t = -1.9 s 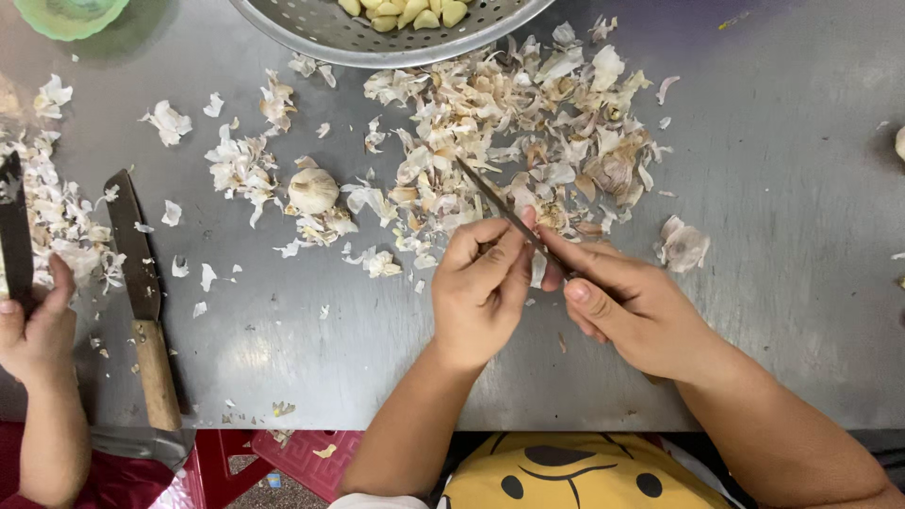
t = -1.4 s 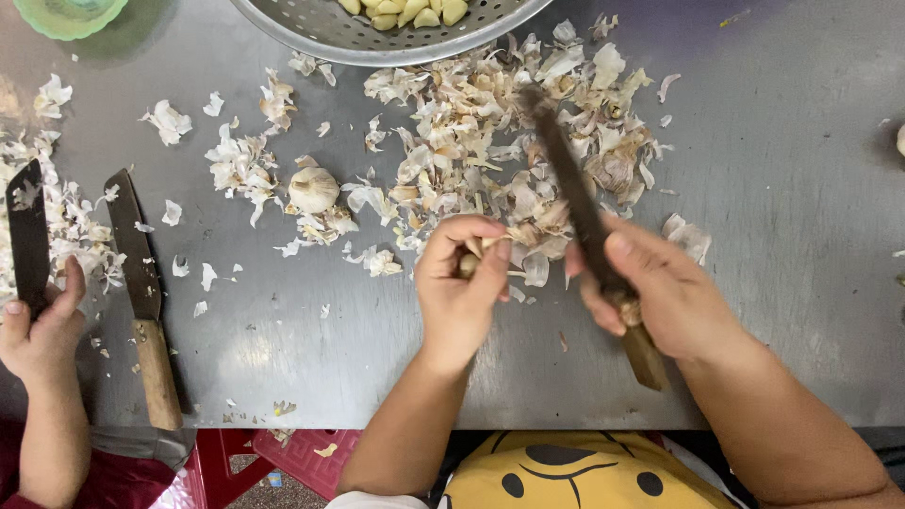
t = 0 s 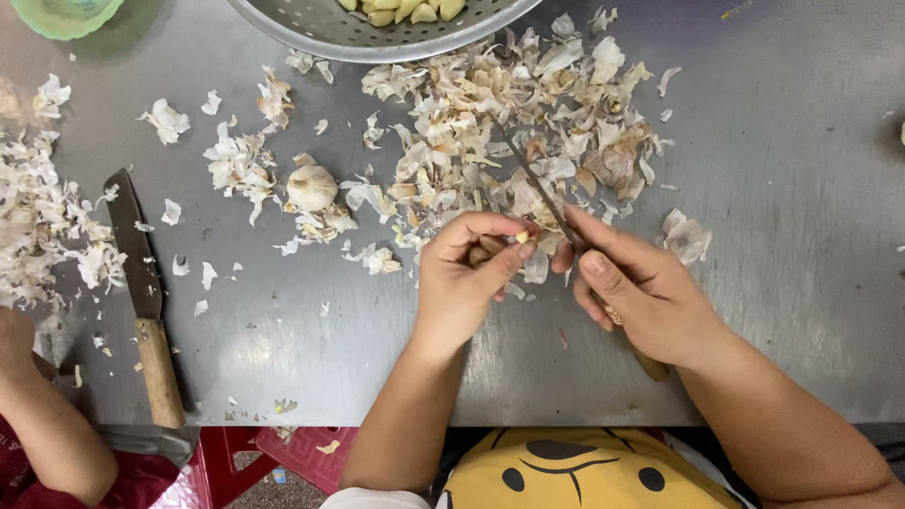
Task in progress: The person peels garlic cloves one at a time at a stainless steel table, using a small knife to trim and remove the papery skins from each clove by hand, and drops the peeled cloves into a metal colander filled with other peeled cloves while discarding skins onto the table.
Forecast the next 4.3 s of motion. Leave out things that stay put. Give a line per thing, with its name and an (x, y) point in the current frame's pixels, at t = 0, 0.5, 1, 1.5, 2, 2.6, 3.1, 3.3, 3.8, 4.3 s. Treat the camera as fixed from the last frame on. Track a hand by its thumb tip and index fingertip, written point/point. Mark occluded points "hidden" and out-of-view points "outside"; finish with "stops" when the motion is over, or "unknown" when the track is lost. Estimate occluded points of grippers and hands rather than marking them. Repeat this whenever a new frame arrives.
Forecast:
dark-bladed knife with wooden handle: (573, 240) (563, 263) (577, 253) (563, 258) (553, 266) (547, 260) (608, 213) (601, 217) (586, 228) (577, 240)
small garlic clove: (522, 236) (529, 242) (523, 243) (528, 237) (517, 238) (513, 240) (491, 188) (423, 15) hidden hidden
slender garlic clove: hidden hidden hidden hidden hidden hidden hidden hidden (481, 195) (546, 226)
left hand: (524, 247)/(517, 233) (523, 250)/(515, 246) (523, 258)/(511, 248) (530, 251)/(520, 228) (520, 246)/(503, 240) (517, 242)/(501, 237) (502, 203)/(490, 181) (440, 29)/outside (450, 193)/(484, 167) (526, 231)/(526, 185)
right hand: (593, 260)/(564, 206) (581, 271)/(538, 236) (602, 256)/(549, 232) (581, 266)/(541, 225) (565, 271)/(527, 230) (558, 274)/(528, 231) (629, 206)/(582, 189) (620, 212)/(596, 160) (603, 238)/(579, 183) (598, 259)/(563, 203)

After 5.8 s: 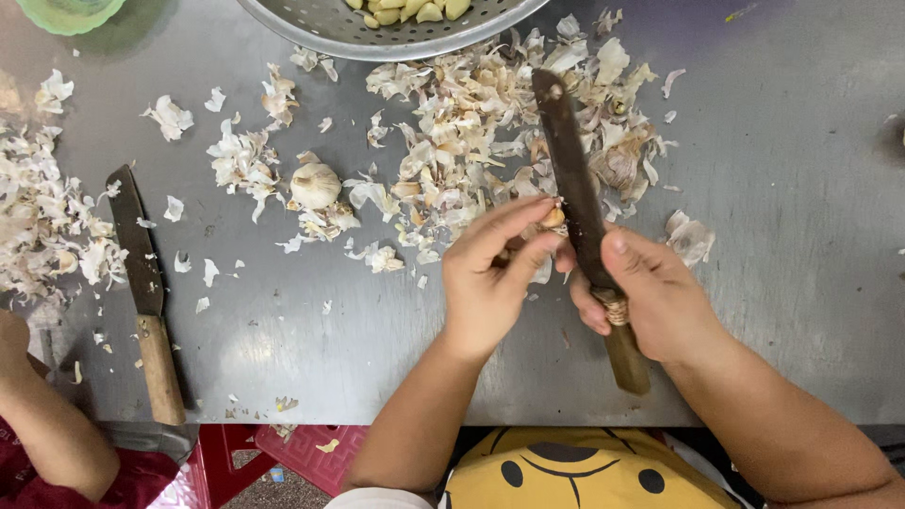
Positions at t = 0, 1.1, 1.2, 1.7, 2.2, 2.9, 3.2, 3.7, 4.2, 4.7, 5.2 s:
dark-bladed knife with wooden handle: (588, 233) (609, 215) (585, 236) (579, 248) (576, 239) (575, 254) (563, 256) (563, 263) (592, 257) (581, 246) (576, 259)
slender garlic clove: (553, 218) (508, 218) (517, 222) (540, 228) (520, 216) (530, 227) (525, 223) (528, 225) stops
left hand: (548, 241)/(540, 210) (506, 233)/(490, 201) (518, 231)/(512, 208) (531, 234)/(533, 218) (513, 231)/(511, 204) (518, 238)/(517, 225) (518, 235)/(520, 226) (519, 236)/(517, 237) (522, 239)/(525, 218) (519, 244)/(529, 221) (522, 245)/(524, 227)
right hand: (620, 239)/(568, 252) (626, 227)/(593, 184) (604, 258)/(572, 198) (608, 259)/(563, 224) (594, 261)/(576, 191) (594, 275)/(555, 223) (579, 282)/(549, 226) (571, 285)/(553, 227) (598, 274)/(568, 216) (603, 264)/(553, 226) (594, 272)/(554, 228)

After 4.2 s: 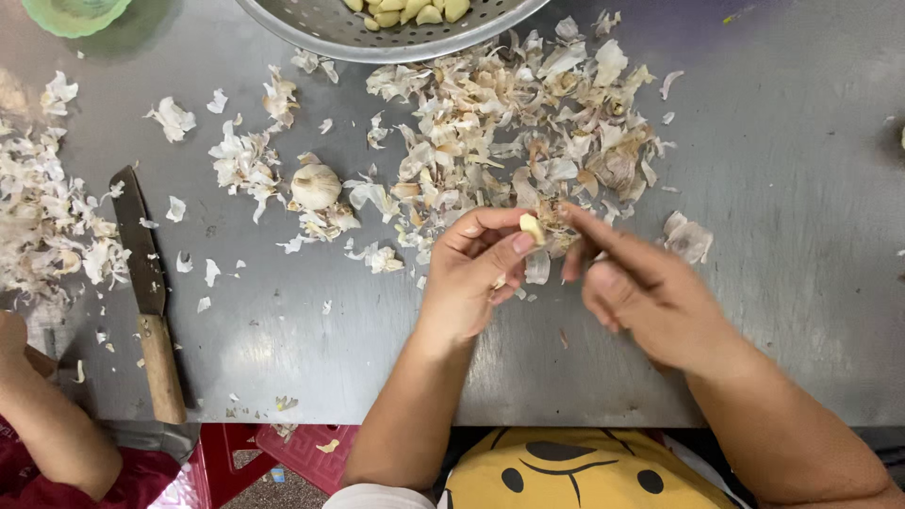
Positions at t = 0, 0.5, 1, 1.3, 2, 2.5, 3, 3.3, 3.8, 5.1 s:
dark-bladed knife with wooden handle: (591, 257) (580, 247) (575, 260) (566, 248) (564, 257) (563, 266) (604, 224) (574, 262) (564, 254) (560, 261)
right hand: (597, 274)/(567, 217) (602, 264)/(553, 227) (593, 272)/(553, 228) (585, 268)/(552, 220) (581, 273)/(549, 224) (566, 286)/(550, 217) (625, 240)/(581, 198) (585, 280)/(552, 221) (580, 277)/(549, 220) (576, 278)/(541, 231)

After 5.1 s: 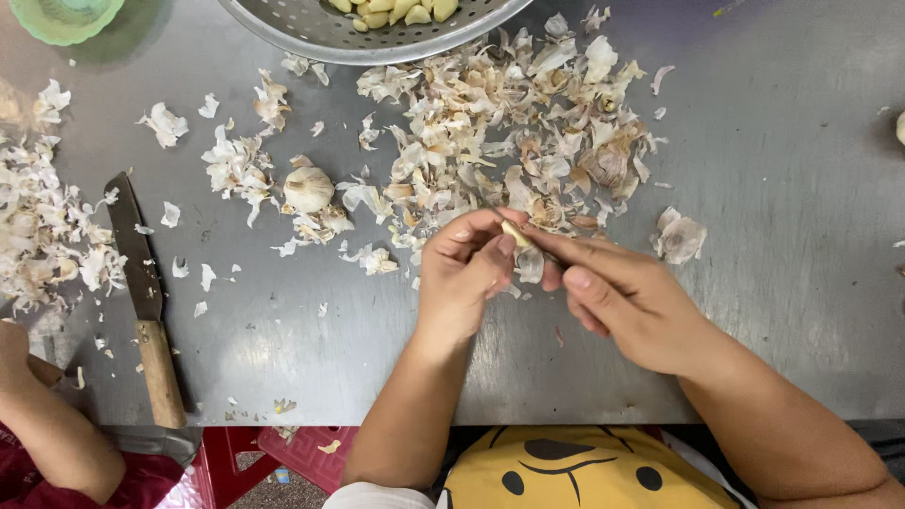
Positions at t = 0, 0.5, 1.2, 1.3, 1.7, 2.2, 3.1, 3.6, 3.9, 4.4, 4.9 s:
dark-bladed knife with wooden handle: (554, 259) (592, 218) (665, 184) (639, 196) (624, 220) (628, 211) (593, 243) (561, 261) (646, 187) (567, 257) (601, 225)
slender garlic clove: (515, 233) (414, 28) hidden hidden hidden hidden hidden hidden hidden hidden hidden
plump garlic clove: hidden hidden (554, 225) (555, 233) (549, 255) (557, 240) (533, 235) (523, 235) (517, 235) (536, 234) (518, 233)
plump garlic clove: hidden hidden (576, 220) (576, 227) (576, 248) (545, 251) (488, 259) (490, 260) (473, 259) stops
left hand: (506, 240)/(515, 218) (405, 75)/(365, 23) (565, 247)/(556, 195) (562, 250)/(557, 216) (555, 273)/(543, 243) (558, 257)/(558, 222) (534, 249)/(522, 222) (532, 250)/(519, 227) (525, 251)/(512, 223) (529, 241)/(521, 228) (522, 246)/(503, 220)
right hand: (571, 276)/(535, 230) (614, 218)/(563, 193) (594, 237)/(594, 218) (583, 245)/(581, 223) (575, 264)/(568, 232) (585, 256)/(594, 184) (600, 261)/(566, 205) (580, 286)/(561, 226) (674, 211)/(630, 175) (595, 268)/(545, 226) (625, 223)/(568, 247)

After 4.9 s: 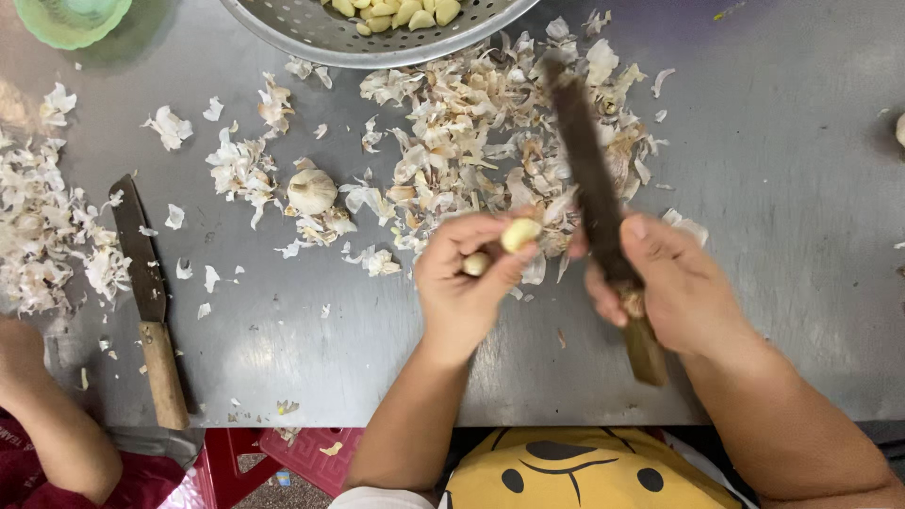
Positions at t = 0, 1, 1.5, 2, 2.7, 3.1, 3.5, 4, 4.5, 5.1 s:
dark-bladed knife with wooden handle: (602, 226) (571, 259) (577, 250) (575, 250) (575, 242) (561, 252) (592, 229) (562, 266) (608, 215) (596, 219)
plump garlic clove: (475, 264) (480, 268) (483, 270) (486, 262) (480, 258) (476, 255) (473, 253) hidden hidden (539, 195)
left hand: (524, 248)/(506, 222) (532, 247)/(518, 234) (532, 252)/(513, 227) (532, 252)/(529, 224) (527, 238)/(528, 197) (531, 242)/(525, 221) (519, 242)/(516, 208) (518, 241)/(518, 221) (518, 224)/(523, 205) (530, 210)/(521, 150)
right hand: (626, 224)/(570, 249) (589, 270)/(548, 229) (599, 250)/(541, 244) (594, 256)/(550, 215) (590, 241)/(545, 265) (583, 267)/(547, 217) (622, 242)/(582, 197) (573, 276)/(542, 216) (630, 222)/(590, 181) (621, 233)/(588, 178)

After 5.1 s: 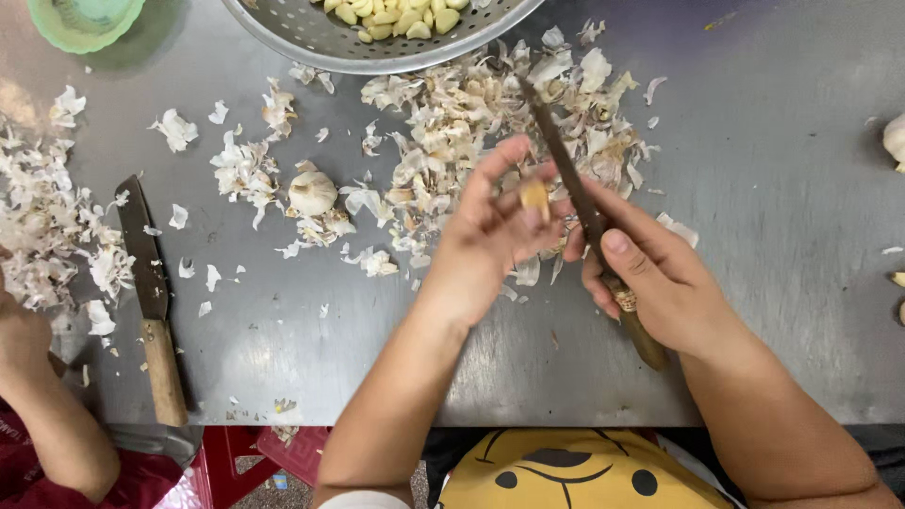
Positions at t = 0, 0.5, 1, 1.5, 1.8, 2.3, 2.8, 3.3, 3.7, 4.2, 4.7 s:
dark-bladed knife with wooden handle: (590, 223) (568, 257) (570, 252) (554, 273) (567, 261) (567, 259) (574, 264) (584, 237) (565, 258) (585, 241) (565, 255)
plump garlic clove: (534, 199) (531, 229) (528, 227) (523, 240) (520, 248) (513, 233) (518, 233) (510, 230) (531, 239) (541, 245) (523, 231)
left hand: (526, 214)/(518, 155) (514, 244)/(521, 215) (533, 259)/(526, 210) (522, 249)/(506, 242) (526, 259)/(507, 239) (516, 251)/(506, 214) (519, 251)/(513, 220) (513, 246)/(496, 221) (537, 256)/(525, 232) (522, 251)/(532, 229) (507, 240)/(521, 211)
right hand: (613, 237)/(583, 183) (583, 269)/(549, 219) (589, 267)/(552, 225) (560, 293)/(539, 228) (585, 279)/(542, 242) (581, 279)/(556, 214) (593, 276)/(557, 216) (601, 248)/(560, 213) (573, 275)/(544, 221) (620, 253)/(564, 253) (577, 272)/(548, 218)

